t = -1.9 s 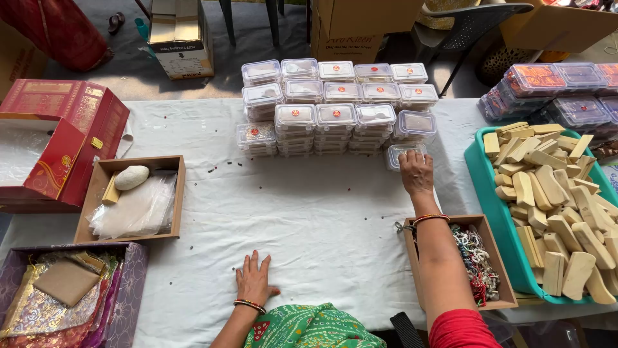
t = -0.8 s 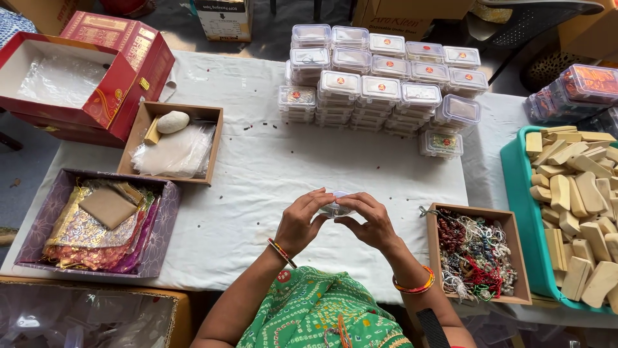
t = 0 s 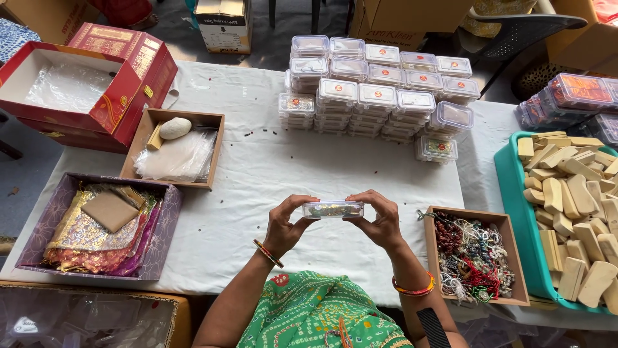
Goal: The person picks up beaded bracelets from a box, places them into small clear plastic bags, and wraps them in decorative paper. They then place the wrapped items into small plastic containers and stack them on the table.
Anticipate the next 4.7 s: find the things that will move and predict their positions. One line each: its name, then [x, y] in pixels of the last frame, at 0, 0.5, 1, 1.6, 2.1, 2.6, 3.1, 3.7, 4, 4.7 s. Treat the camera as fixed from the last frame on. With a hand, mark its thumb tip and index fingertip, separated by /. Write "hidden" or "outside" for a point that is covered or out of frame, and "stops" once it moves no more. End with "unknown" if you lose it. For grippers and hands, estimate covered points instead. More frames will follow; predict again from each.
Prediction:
small clear plastic container with gold contents: [333, 210] [327, 193] [326, 200] [320, 202] [347, 178] [446, 146] [442, 138] stops
dark green beaded bracelet: [422, 215] [422, 215] [422, 215] [422, 215] [422, 215] [422, 215] [422, 215] [422, 215] [422, 215] [454, 203]
left hand: [319, 217]/[315, 200] [318, 209]/[309, 183] [317, 205]/[313, 187] [322, 211]/[319, 194] [325, 213]/[311, 179] [278, 233]/[282, 208] [277, 231]/[282, 208] [281, 243]/[282, 204] [284, 243]/[285, 203] [285, 243]/[284, 208]
right hand: [344, 218]/[349, 201] [333, 217]/[340, 181] [331, 219]/[330, 194] [328, 215]/[321, 198] [351, 193]/[347, 174] [446, 159]/[442, 150] [435, 151]/[436, 143] [480, 189]/[482, 182] [449, 227]/[461, 221] [455, 198]/[460, 201]

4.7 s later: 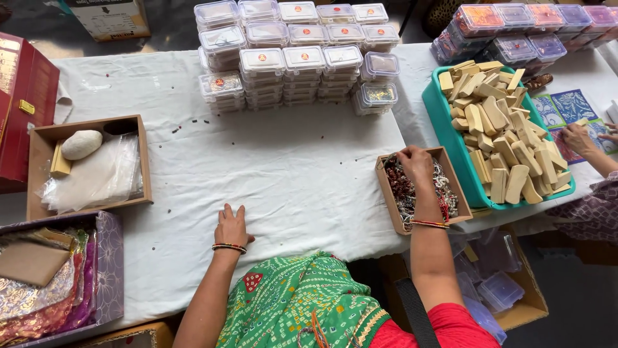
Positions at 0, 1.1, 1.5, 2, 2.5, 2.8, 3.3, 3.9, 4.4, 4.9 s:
dark green beaded bracelet: [398, 157] [221, 173] [235, 201] [214, 188] [225, 188] [229, 197] [231, 197] [235, 195] [238, 198] [243, 197]
left hand: [252, 240]/[241, 206] [199, 167]/[216, 166] [228, 192]/[236, 197] [213, 188]/[211, 174] [217, 188]/[223, 174] [231, 201]/[231, 199] [224, 192]/[231, 191] [237, 202]/[238, 202] [238, 202]/[236, 198] [238, 199]/[239, 195]
right hand: [398, 152]/[402, 153] [237, 175]/[242, 178] [231, 198]/[231, 193] [224, 206]/[221, 203] [231, 191]/[229, 194] [235, 196]/[234, 190] [237, 193]/[241, 194] [233, 197]/[230, 188] [237, 201]/[234, 192] [245, 195]/[242, 189]

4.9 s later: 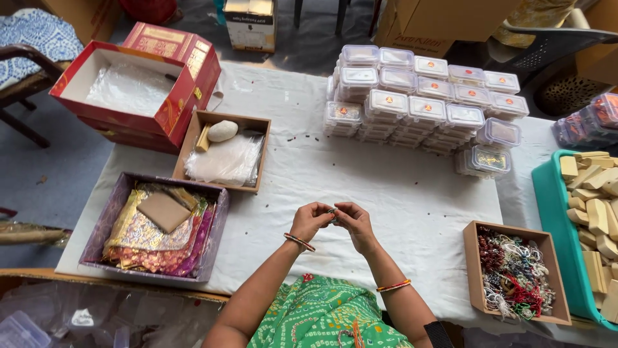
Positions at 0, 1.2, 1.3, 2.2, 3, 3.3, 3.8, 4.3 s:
dark green beaded bracelet: [332, 213] [347, 223] [347, 222] [319, 230] [341, 209] [345, 214] [344, 220] [338, 216]
small clear plastic bag: hidden hidden [230, 160] [310, 186] [333, 219] [336, 200] [338, 215] [331, 228]
left hand: [330, 213]/[331, 210] [236, 167]/[232, 164] [240, 163]/[237, 162] [312, 195]/[312, 184] [330, 246]/[329, 230] [329, 233]/[327, 232] [330, 245]/[330, 234] [328, 238]/[326, 238]
right hand: [338, 212]/[334, 205] [352, 221]/[348, 214] [352, 220]/[348, 213] [323, 227]/[317, 221] [346, 208]/[345, 200] [351, 212]/[348, 205] [348, 216]/[347, 209] [342, 213]/[343, 203]

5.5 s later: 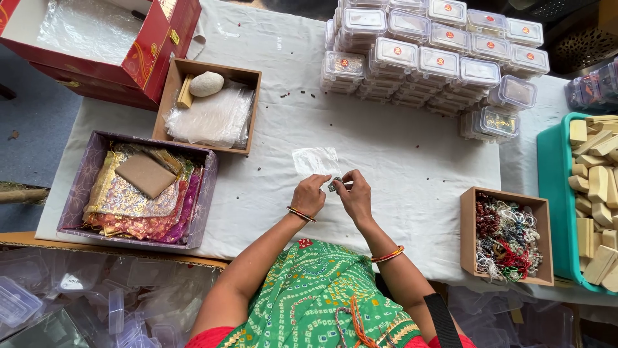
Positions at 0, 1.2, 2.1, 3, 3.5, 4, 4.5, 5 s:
dark green beaded bracelet: [335, 184] hidden [322, 190] [320, 181] [323, 183] [333, 185] [333, 190] [331, 185]
small clear plastic bag: [316, 162] [341, 172] [336, 175] [347, 173] [357, 169] [349, 151] [342, 158] [335, 172]
left hand: [319, 190]/[329, 176] [306, 162]/[288, 142] [316, 181]/[321, 178] [316, 171]/[320, 164] [321, 171]/[322, 170] [330, 177]/[330, 165] [329, 176]/[328, 171] [326, 172]/[320, 172]
right hand: [335, 182]/[343, 180] [345, 170]/[349, 170] [354, 181]/[355, 177] [376, 171]/[374, 167] [347, 183]/[348, 157] [341, 175]/[341, 173] [341, 177]/[338, 170] [342, 176]/[337, 170]

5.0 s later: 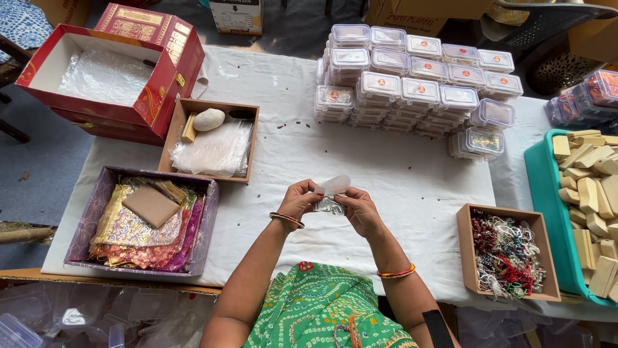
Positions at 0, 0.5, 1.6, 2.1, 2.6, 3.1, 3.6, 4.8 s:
dark green beaded bracelet: [328, 205] [327, 194] [331, 206] [327, 196] [328, 211] [341, 212] stops
small clear plastic bag: [331, 192] [327, 179] [331, 201] [327, 194] [329, 207] [339, 211] stops
left hand: [322, 193]/[317, 193] [312, 187]/[318, 192] [325, 196]/[325, 194] [318, 194]/[322, 193] [325, 199]/[326, 197] [208, 182]/[202, 178] [171, 233]/[159, 230] [151, 204]/[127, 206]
right hand: [338, 196]/[333, 191] [337, 199]/[338, 196] [341, 194]/[335, 190] [337, 204]/[333, 195] [330, 207]/[332, 185] [346, 207]/[344, 203] stops

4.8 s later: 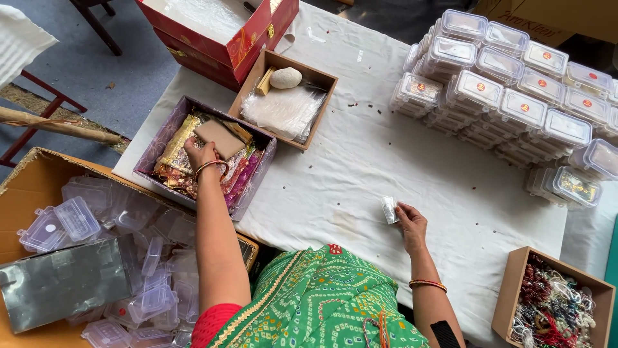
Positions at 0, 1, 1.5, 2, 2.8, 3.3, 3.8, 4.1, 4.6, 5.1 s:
dark green beaded bracelet: [390, 211] [391, 211] [392, 211] [398, 211] [425, 206] [393, 225] [392, 222] [390, 216] hidden hidden
small clear plastic bag: [389, 210] [390, 210] [391, 210] [398, 210] [425, 206] [393, 225] [392, 222] [390, 216] hidden hidden
gold patterned pouch: [193, 151] [193, 155] [250, 125] [403, 170] [393, 186] [400, 198] [400, 190] [403, 196] [407, 197] [396, 191]
flat brown cardboard piece: [220, 138] [205, 122] stops
left hand: [214, 143]/[194, 138] [234, 139]/[229, 138] [225, 104]/[226, 105] [356, 192]/[363, 185] [368, 202]/[375, 183] [376, 214]/[381, 199] [375, 201]/[375, 197] [378, 192]/[376, 188] [399, 232]/[401, 212] [378, 228]/[384, 200]
right hand: [398, 208]/[397, 202] [398, 209]/[397, 203] [400, 208]/[399, 203] [407, 208]/[407, 203] [434, 207]/[443, 203] [400, 219]/[404, 214] [399, 219]/[402, 213] [393, 215]/[397, 210] [401, 210]/[410, 212] [388, 219]/[389, 206]

